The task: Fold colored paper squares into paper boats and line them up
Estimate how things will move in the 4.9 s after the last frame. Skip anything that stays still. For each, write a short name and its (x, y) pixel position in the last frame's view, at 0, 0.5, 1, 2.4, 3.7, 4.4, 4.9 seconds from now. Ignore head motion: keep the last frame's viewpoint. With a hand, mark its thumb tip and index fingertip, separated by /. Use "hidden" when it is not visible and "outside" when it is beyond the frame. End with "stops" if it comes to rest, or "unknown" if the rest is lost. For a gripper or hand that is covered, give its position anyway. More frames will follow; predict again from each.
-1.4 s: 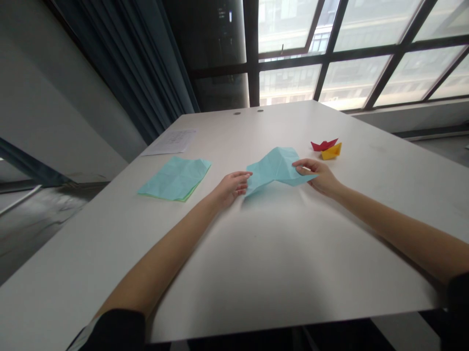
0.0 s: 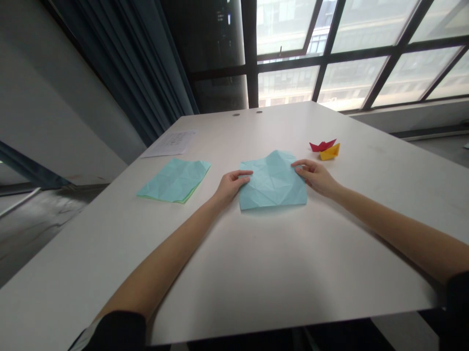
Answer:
left hand: (251, 179)/(252, 173) (253, 178)/(250, 168) (256, 176)/(252, 168) (248, 169)/(244, 178) (256, 172)/(257, 179) (272, 187)/(262, 191) (256, 179)/(251, 180)
right hand: (295, 170)/(292, 163) (292, 175)/(287, 168) (288, 175)/(286, 172) (294, 167)/(293, 166) (292, 170)/(294, 171) (277, 186)/(266, 181) (283, 176)/(281, 166)

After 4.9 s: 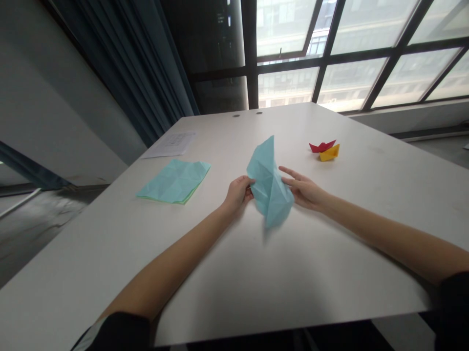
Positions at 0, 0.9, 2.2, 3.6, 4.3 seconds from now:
light blue paper square: (270, 183) (272, 188) (277, 197) (268, 198) (265, 189)
left hand: (256, 181)/(251, 182) (258, 181)/(256, 174) (270, 187)/(266, 188) (261, 190)/(260, 186) (256, 181)/(250, 176)
right hand: (283, 178)/(280, 168) (290, 177)/(286, 169) (284, 180)/(282, 179) (278, 191)/(278, 183) (277, 193)/(276, 174)

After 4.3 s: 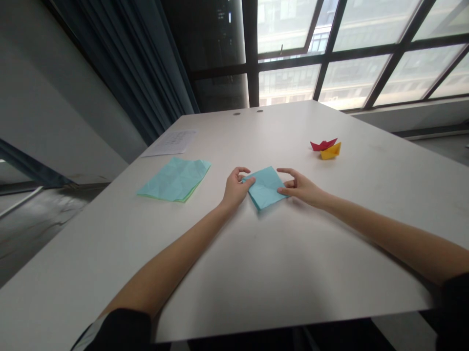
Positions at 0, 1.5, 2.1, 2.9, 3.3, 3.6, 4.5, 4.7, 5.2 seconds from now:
left hand: (257, 179)/(251, 174) (270, 204)/(269, 188) (273, 204)/(264, 186) (272, 198)/(269, 183) (266, 194)/(258, 178) (258, 191)/(257, 180) (254, 193)/(260, 193) (261, 194)/(258, 193) (260, 191)/(255, 181)
right hand: (278, 191)/(277, 172) (276, 199)/(276, 195) (277, 204)/(274, 198) (278, 196)/(276, 192) (283, 191)/(280, 186) (284, 189)/(281, 181) (292, 186)/(282, 190) (283, 190)/(282, 190) (281, 190)/(283, 189)

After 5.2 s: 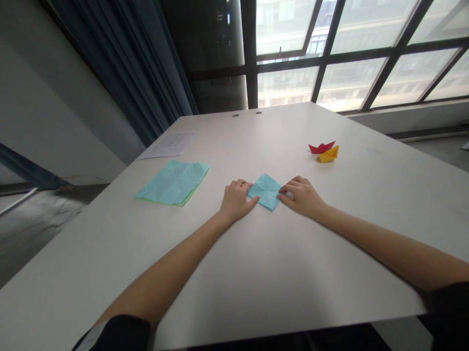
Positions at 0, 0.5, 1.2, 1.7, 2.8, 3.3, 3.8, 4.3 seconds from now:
light blue paper square: (267, 192) (266, 191) (268, 192) (269, 192) (269, 192) (270, 194) (267, 185) (277, 174)
left hand: (258, 197)/(253, 186) (255, 197)/(254, 189) (257, 197)/(259, 184) (255, 202)/(262, 202) (264, 201)/(255, 198) (259, 195)/(253, 197) (265, 194)/(253, 182) (259, 192)/(249, 179)
right hand: (279, 197)/(281, 195) (278, 196)/(278, 191) (280, 196)/(273, 188) (280, 196)/(274, 188) (285, 207)/(273, 210) (283, 210)/(275, 212) (277, 201)/(282, 190) (287, 185)/(295, 173)

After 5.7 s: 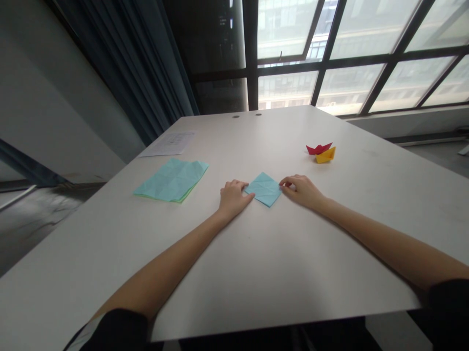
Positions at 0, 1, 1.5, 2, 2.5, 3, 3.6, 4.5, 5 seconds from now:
left hand: (253, 193)/(250, 186) (252, 193)/(253, 187) (255, 197)/(259, 197) (265, 201)/(265, 191) (265, 205)/(264, 193) (263, 206)/(263, 195) (245, 194)/(253, 190) (248, 194)/(255, 195) (249, 197)/(251, 198)
right hand: (281, 187)/(279, 187) (283, 190)/(280, 189) (278, 195)/(273, 194) (270, 201)/(266, 192) (272, 208)/(267, 202) (284, 189)/(277, 185) (282, 188)/(277, 189) (284, 192)/(278, 194) (284, 193)/(279, 194)

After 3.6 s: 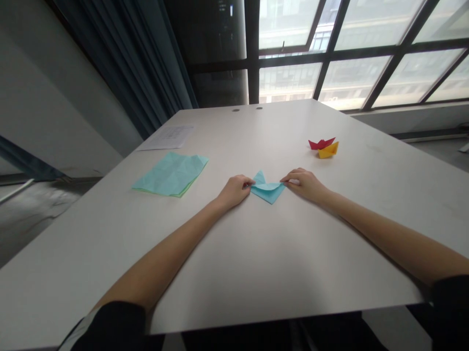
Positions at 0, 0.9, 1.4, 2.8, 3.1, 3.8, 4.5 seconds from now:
left hand: (247, 188)/(255, 184) (250, 188)/(257, 190) (251, 191)/(252, 192) (270, 199)/(268, 188) (269, 200)/(260, 193) (266, 202)/(251, 196) (248, 184)/(255, 186)
right hand: (285, 182)/(280, 184) (287, 186)/(281, 188) (288, 187)/(282, 189) (279, 190)/(273, 188) (283, 189)/(281, 188) (281, 191)/(276, 188) (276, 202)/(268, 199)

